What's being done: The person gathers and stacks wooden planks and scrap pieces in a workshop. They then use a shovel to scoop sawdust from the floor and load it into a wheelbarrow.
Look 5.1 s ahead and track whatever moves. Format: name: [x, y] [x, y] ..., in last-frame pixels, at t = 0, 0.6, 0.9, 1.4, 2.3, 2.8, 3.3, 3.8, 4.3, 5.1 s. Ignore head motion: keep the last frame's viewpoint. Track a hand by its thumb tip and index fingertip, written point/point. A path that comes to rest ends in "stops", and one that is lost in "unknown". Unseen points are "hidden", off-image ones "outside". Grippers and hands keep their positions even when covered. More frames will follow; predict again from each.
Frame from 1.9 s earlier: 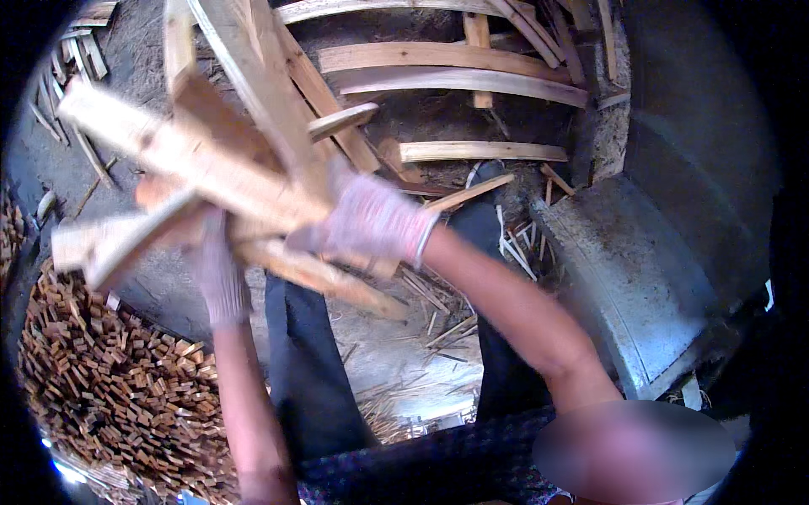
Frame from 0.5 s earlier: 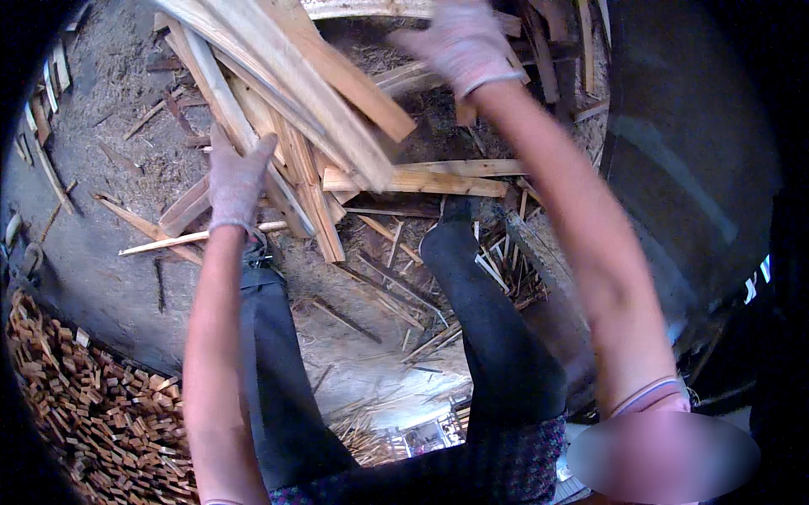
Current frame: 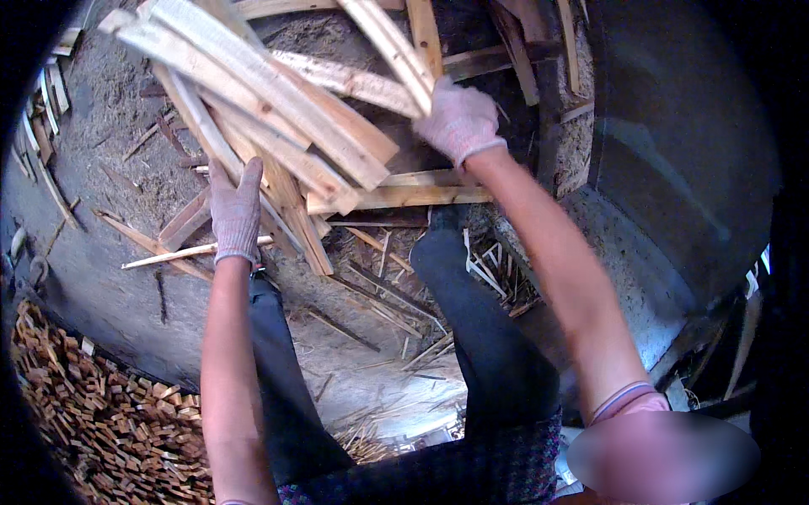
large bundle of wooden planks: [253, 114] [229, 121] [248, 114] stops
orange-brown wooden plank: [425, 35] [425, 35] [402, 104] [360, 212] hidden hidden hidden outside hidden hidden
pair of pale planks: [373, 57] [334, 120] stops
pale yellow wooden plank: hidden hidden hidden hidden hidden hidden hidden hidden outside [504, 33]
left hand: [257, 163]/[213, 163] [245, 162]/[233, 159] [285, 197]/[229, 173] [382, 221]/[380, 214] [339, 503]/[316, 460] outside/[314, 493] [321, 500]/[290, 457] [265, 486]/[233, 426] [318, 452]/[293, 417] [374, 411]/[353, 379]
right hand: [420, 125]/[445, 98] [407, 108]/[445, 95] [396, 217]/[418, 205] [388, 327]/[398, 303] outside outside unknown

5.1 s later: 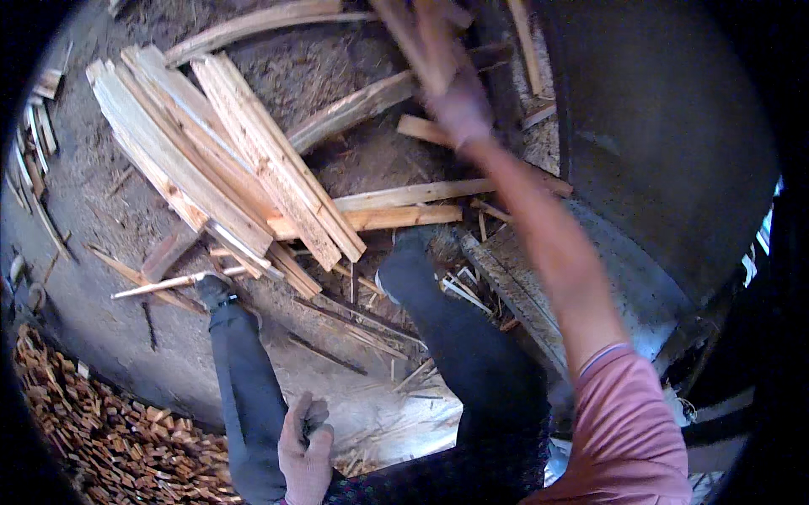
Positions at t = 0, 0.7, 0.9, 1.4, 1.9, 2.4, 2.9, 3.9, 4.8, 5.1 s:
pale yellow wooden plank: [423, 44] [232, 172] [232, 172] hidden hidden hidden hidden hidden hidden hidden
light tan wooden plank: hidden [442, 15] [321, 68] [260, 163] hidden hidden hidden hidden hidden hidden
cream and brown wooden plank: [461, 38] [461, 38] [461, 38] [423, 81] [248, 233] [144, 403] hidden hidden hidden hidden
left hand: [326, 430]/[308, 399] [267, 227]/[232, 185] [279, 222]/[233, 185] [306, 263]/[270, 218] [280, 344]/[277, 309] [158, 381]/[170, 359] outside/[228, 490] outside/[283, 480] [283, 457]/[258, 421] [293, 306]/[274, 270]
right hand: [414, 93]/[446, 69] [436, 22]/[450, 3] [359, 143]/[387, 116] [413, 117]/[440, 116] [317, 372]/[349, 330] [284, 457]/[254, 427] outside outside [410, 383]/[423, 340] [406, 228]/[402, 185]

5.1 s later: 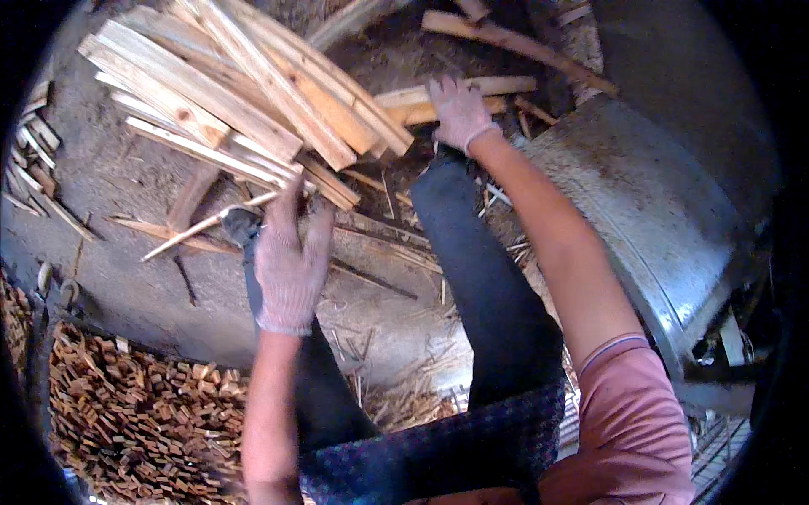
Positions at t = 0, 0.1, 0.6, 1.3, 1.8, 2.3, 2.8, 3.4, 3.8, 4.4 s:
large bundle of wooden planks: [240, 95] [240, 95] [228, 86] [231, 81] [231, 81] [231, 81] [231, 81] [231, 81] [241, 103] [251, 108]
greyish pale wooden plank: [455, 88] [449, 89] [474, 123] outside [225, 32] [225, 32] [225, 32] hidden hidden hidden
orange bark-edged plank: [417, 114] [417, 114] [417, 114] [537, 78] [271, 68] [198, 118] [226, 124] [229, 118] [229, 118] [250, 121]
tan knotted wooden plank: [470, 9] [470, 9] [470, 9] [470, 9] [470, 9] outside [253, 94] [253, 94] [253, 94] [274, 95]
reddish brown wooden plank: [521, 45] [521, 45] [521, 45] [521, 45] [521, 45] [521, 45] [513, 43] [373, 23] [276, 42] [340, 65]
left hand: [324, 216]/[298, 180] [338, 155]/[324, 108] [315, 137]/[325, 91] [427, 233]/[417, 184] [275, 132]/[259, 113] [237, 116]/[231, 122] [208, 129]/[182, 137] [166, 156]/[180, 149] [166, 143]/[180, 143] [151, 131]/[177, 122]
right hand: [443, 130]/[432, 85] [440, 115]/[429, 89] [458, 128]/[451, 121] [423, 198]/[419, 179] [277, 11]/outside [392, 12]/[419, 2] [515, 55]/[521, 42] outside [282, 13]/outside outside/[267, 17]

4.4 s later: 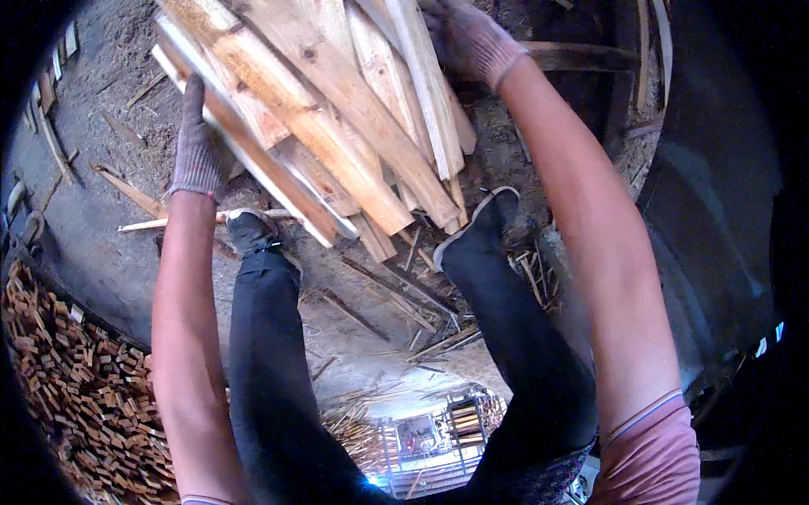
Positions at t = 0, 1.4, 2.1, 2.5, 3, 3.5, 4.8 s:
large bundle of wooden planks: [322, 107] [301, 355] outside hidden hidden hidden outside
orange bark-edged plank: [310, 120] [292, 291] [351, 467] outside outside [131, 491] [128, 493]
tan knotted wooden plank: [360, 107] [385, 300] hidden hidden hidden hidden hidden
left hand: [191, 80]/[222, 81] [229, 358]/[269, 289] outside/[323, 489] outside outside [148, 504]/[157, 492] [134, 491]/[153, 499]
right hand: outside/[388, 11] [537, 282]/[414, 239] outside/[455, 438] unknown

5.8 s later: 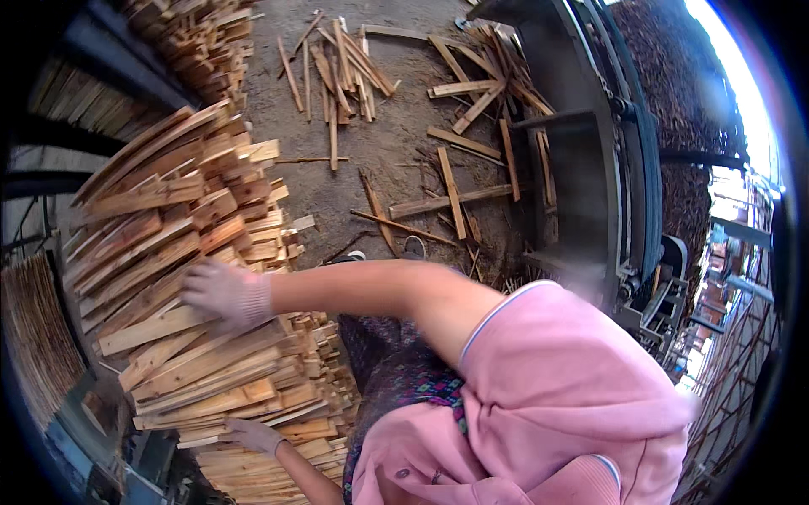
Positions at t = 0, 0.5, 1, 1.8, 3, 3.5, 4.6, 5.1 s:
large bundle of wooden planks: [202, 360] [252, 342] [252, 342] [252, 342] [252, 342] [252, 342] [252, 342] hidden
small bundle of wooden planks: [451, 192] [451, 192] [451, 192] [451, 192] [465, 199] [463, 215] [153, 284] hidden
left hand: [234, 421]/[219, 430] [352, 364]/[322, 365] [390, 281]/[368, 270] [467, 223]/[446, 220] [480, 229]/[469, 226] [480, 242]/[474, 242] [169, 297]/[139, 317] [399, 266]/[384, 250]
right hand: [222, 328]/[191, 293] [522, 256]/[529, 252] [526, 301]/[531, 295] [519, 199]/[530, 192] [484, 163]/[486, 160] [486, 244]/[480, 230] [513, 259]/[512, 254] [501, 300]/[493, 295]

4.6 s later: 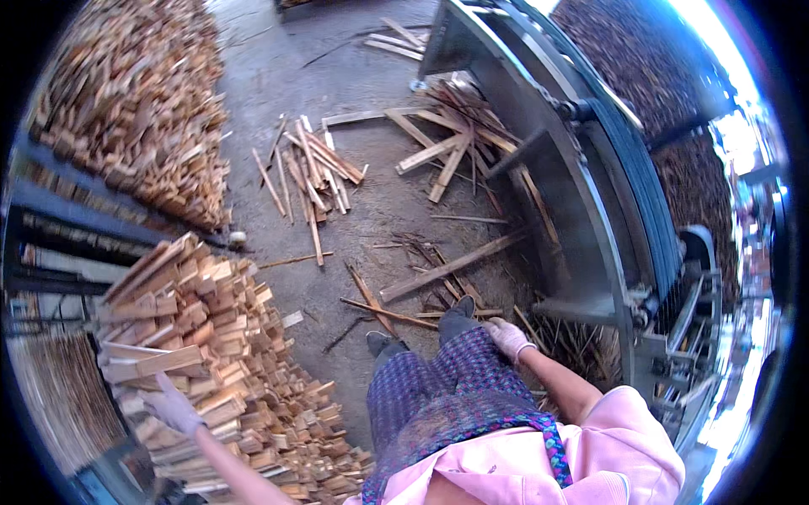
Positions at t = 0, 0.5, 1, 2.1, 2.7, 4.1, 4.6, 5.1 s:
left hand: [159, 372]/[144, 383] [361, 353]/[350, 339] [342, 319]/[339, 316] [407, 330]/[403, 331] [465, 378]/[461, 375] [525, 476]/[523, 473] outside/[521, 500] outside
right hand: [487, 329]/[492, 321] [490, 371]/[485, 366] [493, 415]/[487, 417] [423, 466]/[417, 464] [422, 503]/[412, 501] outside outside outside

